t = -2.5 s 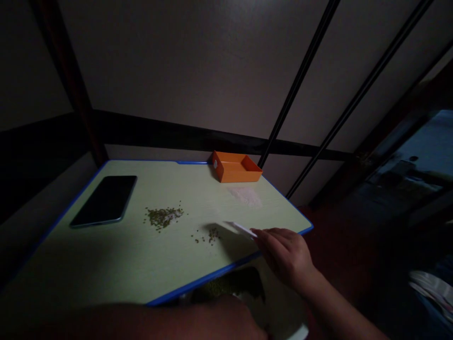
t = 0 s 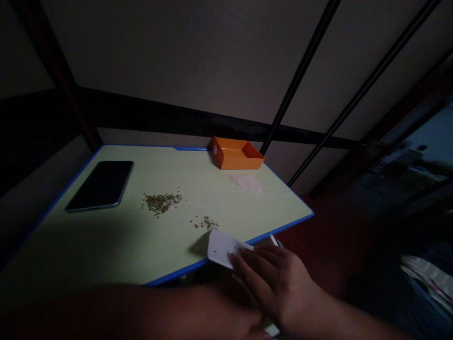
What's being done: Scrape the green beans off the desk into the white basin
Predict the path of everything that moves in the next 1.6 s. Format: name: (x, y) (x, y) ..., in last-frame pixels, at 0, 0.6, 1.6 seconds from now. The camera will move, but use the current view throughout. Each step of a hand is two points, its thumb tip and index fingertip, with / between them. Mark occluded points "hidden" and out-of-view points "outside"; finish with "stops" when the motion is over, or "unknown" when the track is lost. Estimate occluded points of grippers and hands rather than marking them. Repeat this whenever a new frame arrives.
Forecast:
white scraper card: (226, 249) (240, 245) (236, 232)
left hand: outside/(270, 318) outside/(254, 325) outside/(251, 325)
right hand: (247, 284)/(233, 262) (271, 274)/(254, 255) (256, 253)/(245, 241)

